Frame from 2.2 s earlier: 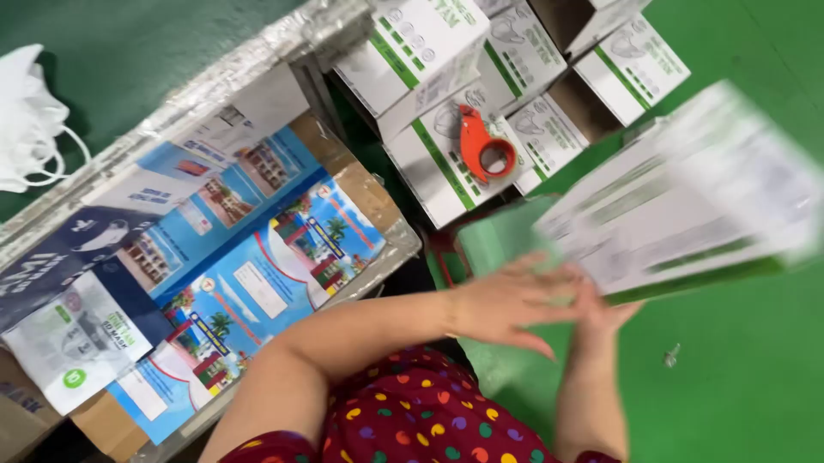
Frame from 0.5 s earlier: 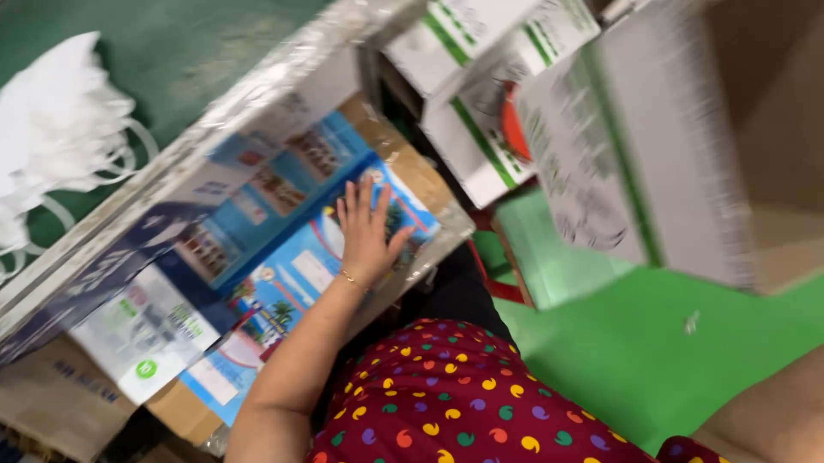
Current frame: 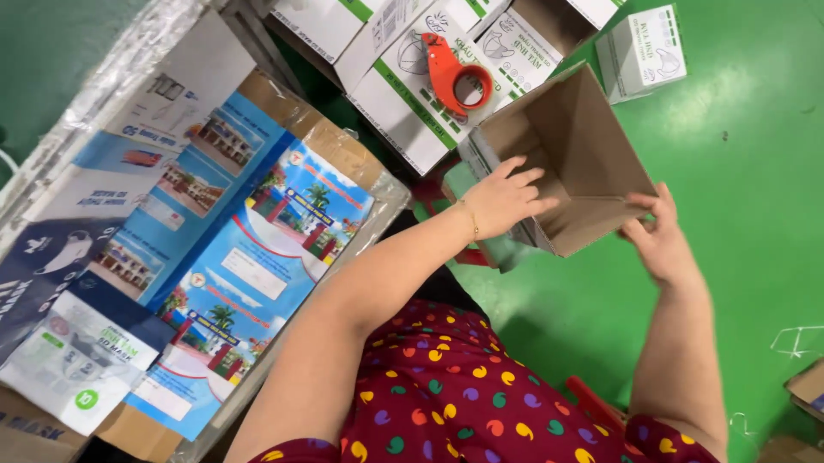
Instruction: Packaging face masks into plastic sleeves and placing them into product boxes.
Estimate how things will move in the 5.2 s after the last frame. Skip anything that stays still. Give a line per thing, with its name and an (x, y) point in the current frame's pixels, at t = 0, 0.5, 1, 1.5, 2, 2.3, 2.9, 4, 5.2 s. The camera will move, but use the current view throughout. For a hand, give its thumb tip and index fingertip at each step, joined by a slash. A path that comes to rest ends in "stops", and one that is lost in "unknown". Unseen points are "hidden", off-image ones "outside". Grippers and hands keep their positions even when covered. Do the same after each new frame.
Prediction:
white and green cardboard carton: (560, 165) (573, 138) (395, 337) stops
bundle of white face masks: outside outside outside outside (242, 218) (275, 267) (282, 267) (284, 290) hidden
white and navy plastic sleeve: (84, 354) (84, 354) (84, 354) (84, 354) (84, 354) (84, 354) (84, 354) (145, 393) (220, 359)
left hand: (514, 216)/(558, 196) (500, 260)/(516, 203) (411, 222)/(411, 181) outside (184, 362)/(109, 353) (241, 368)/(156, 347) (246, 363)/(177, 338) (155, 402)/(154, 401) (152, 404)/(149, 411)
right hand: (618, 220)/(624, 200) (570, 216)/(581, 199) (481, 228)/(477, 241) (332, 241)/(325, 238) (213, 309)/(195, 287) (233, 342)/(203, 317) (259, 341)/(219, 309) (225, 384)/(195, 370) (253, 367)/(231, 360)

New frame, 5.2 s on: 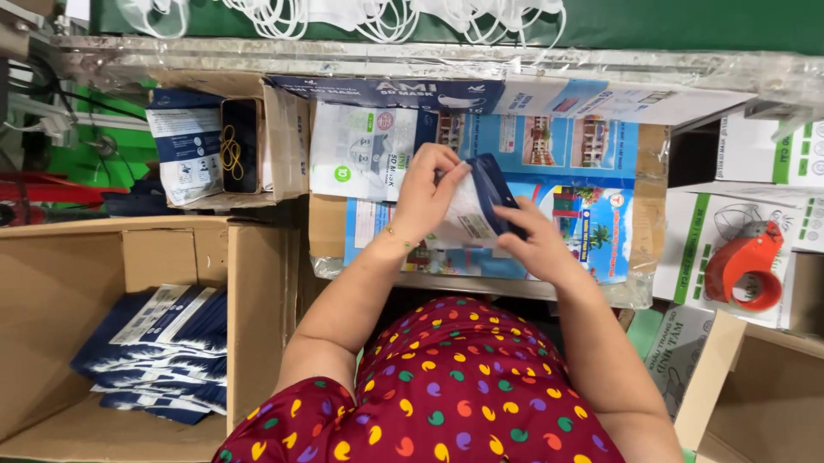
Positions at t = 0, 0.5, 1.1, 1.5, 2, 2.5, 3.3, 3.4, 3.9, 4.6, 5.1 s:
bundle of white face masks: (496, 15) (496, 15) outside (517, 190) (501, 204) (496, 219) (477, 206) (475, 207) (481, 226) (488, 219) hidden
white and navy plastic sleeve: (474, 203) (482, 235) (611, 182) (603, 171) stops
white and navy plastic sleeve: (367, 152) (367, 152) (367, 152) (367, 152) (367, 152) (367, 152) (358, 153) (357, 155) (403, 155) (457, 228) (465, 228)
left hand: (470, 179)/(460, 178) (491, 204)/(488, 197) outside (479, 186)/(483, 154) (481, 226)/(500, 167) (471, 216)/(496, 183) (411, 160)/(405, 142) (411, 163)/(407, 149) (440, 173)/(433, 172) (464, 194)/(464, 182) (478, 201)/(479, 194)
right hand: (495, 237)/(495, 216) (509, 225)/(510, 221) (615, 219)/(643, 198) (545, 199)/(549, 166) (490, 227)/(513, 184) (493, 224)/(492, 205) (495, 230)/(480, 207) (492, 230)/(480, 209) (482, 228)/(484, 200) (483, 241)/(474, 225) (486, 239)/(483, 226)

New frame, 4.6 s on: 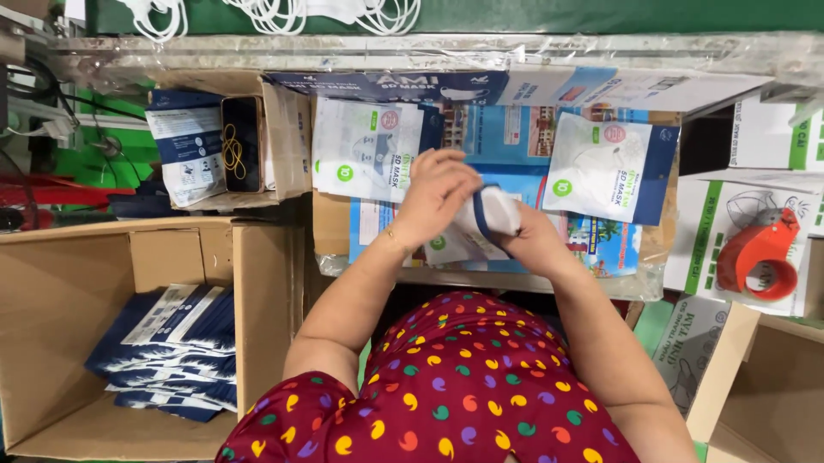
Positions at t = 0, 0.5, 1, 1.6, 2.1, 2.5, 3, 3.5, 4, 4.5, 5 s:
bundle of white face masks: (373, 12) (373, 12) (373, 12) (373, 12) outside (539, 36) (483, 206) (496, 215) (524, 163) (483, 201) (505, 209)
white and navy plastic sleeve: (463, 221) (473, 221) (494, 240) (506, 241) (639, 149) (622, 160) stops
white and navy plastic sleeve: (373, 149) (373, 149) (373, 149) (373, 149) (373, 149) (373, 149) (373, 149) (373, 149) (371, 140) (448, 150) (486, 198)
left hand: (472, 186)/(472, 174) (486, 194)/(487, 187) (504, 213)/(502, 203) (507, 205)/(504, 196) outside (505, 69)/(504, 54) (460, 218)/(478, 155) (472, 221)/(497, 177) (429, 162)/(421, 142) (468, 194)/(457, 188) (477, 187)/(475, 166)
right hand: (492, 235)/(483, 218) (495, 233)/(492, 219) (510, 221)/(511, 216) (536, 224)/(536, 212) (588, 195)/(613, 161) (572, 190)/(614, 147) (489, 219)/(514, 166) (485, 226)/(489, 200) (532, 199)/(533, 173) (495, 203)/(501, 180) (493, 223)/(490, 211)

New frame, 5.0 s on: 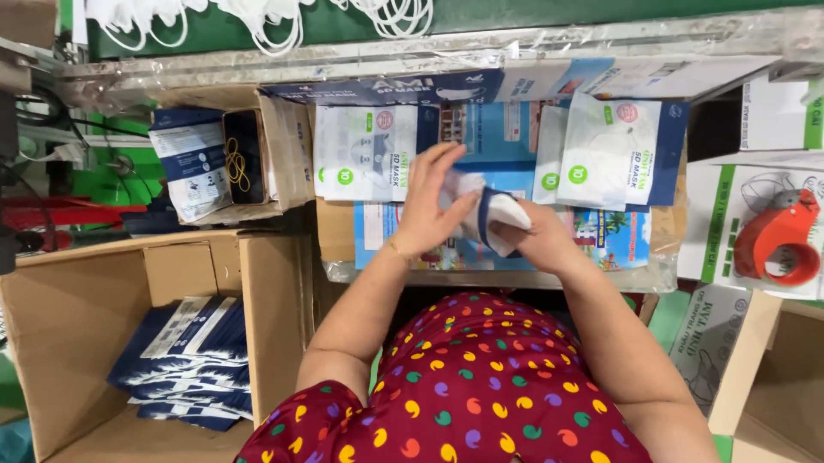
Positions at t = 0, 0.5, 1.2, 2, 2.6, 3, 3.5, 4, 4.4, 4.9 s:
bundle of white face masks: (393, 14) (393, 14) (393, 14) (393, 14) (393, 14) (393, 14) outside (493, 198) (505, 206) (630, 297)
white and navy plastic sleeve: (474, 212) (485, 238) (504, 249) (617, 147) (610, 149) (626, 152) stops
left hand: (475, 196)/(471, 176) (493, 208)/(494, 209) (503, 224)/(496, 214) (588, 156)/(565, 114) (573, 188)/(558, 119) (587, 15)/outside (509, 29)/outside (471, 211)/(462, 139) (492, 221)/(509, 172) (434, 172)/(426, 159)
right hand: (496, 230)/(492, 217) (498, 253)/(494, 245) (516, 234)/(516, 226) (635, 155)/(680, 132) (634, 175)/(648, 154) (571, 201)/(603, 164) (569, 200)/(605, 169) (512, 217)/(519, 186) (488, 227)/(501, 185) (537, 219)/(535, 205)

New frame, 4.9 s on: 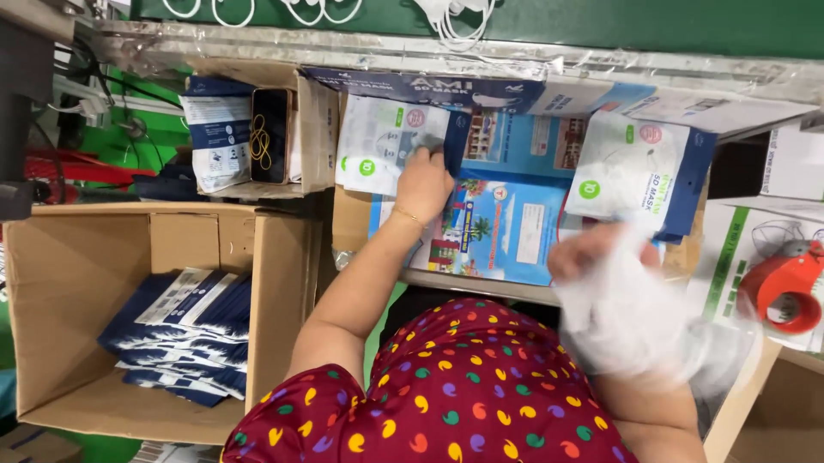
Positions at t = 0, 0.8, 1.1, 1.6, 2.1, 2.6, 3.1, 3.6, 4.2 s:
bundle of white face masks: (637, 315) (538, 204) (526, 212) hidden hidden hidden hidden hidden hidden
bundle of white face masks: (453, 17) (453, 17) (453, 17) (453, 17) (453, 17) (453, 17) (453, 17) outside (499, 213)
white and navy plastic sleeve: (399, 147) (475, 157) (465, 204) (484, 240) (491, 253) (500, 245) (524, 230) (639, 177) (639, 177)
left hand: (445, 174)/(439, 160) (484, 208)/(474, 205) (487, 204)/(481, 187) (504, 209)/(503, 207) (508, 230)/(510, 222) (519, 231)/(513, 222) (520, 194)/(522, 175) outside (477, 229)/(487, 166)
right hand: (544, 230)/(544, 215) (525, 201)/(531, 189) (507, 233)/(502, 224) (502, 258)/(498, 246) (518, 236)/(517, 220) (525, 232)/(522, 223) (576, 226)/(578, 221) (682, 195)/(717, 181) (504, 236)/(531, 189)

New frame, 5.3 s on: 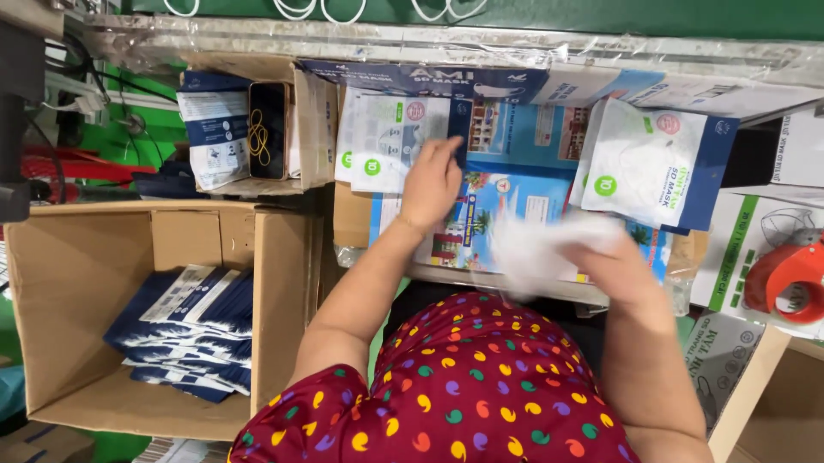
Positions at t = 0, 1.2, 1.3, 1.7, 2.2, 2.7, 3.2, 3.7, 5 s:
bundle of white face masks: (547, 251) (534, 204) (542, 207) (522, 238) hidden hidden hidden hidden hidden
white and navy plastic sleeve: (406, 144) (500, 169) (484, 183) (500, 252) (536, 250) (582, 262) (606, 272) (673, 180) (781, 439)
white and navy plastic sleeve: hidden (435, 171) (459, 161) stops
left hand: (459, 173)/(467, 142) (489, 206)/(484, 161) (498, 215)/(493, 158) (498, 218)/(498, 204) (509, 202)/(506, 199) (543, 238)/(542, 231) (552, 235)/(557, 219) (612, 171)/(595, 126) (642, 262)/(670, 234)
right hand: (540, 237)/(536, 219) (533, 205)/(544, 200) (524, 216)/(528, 203) (508, 251)/(503, 230) (516, 255)/(515, 228) (553, 245)/(551, 234) (573, 258)/(570, 244) (671, 198)/(736, 173) (778, 435)/(778, 431)

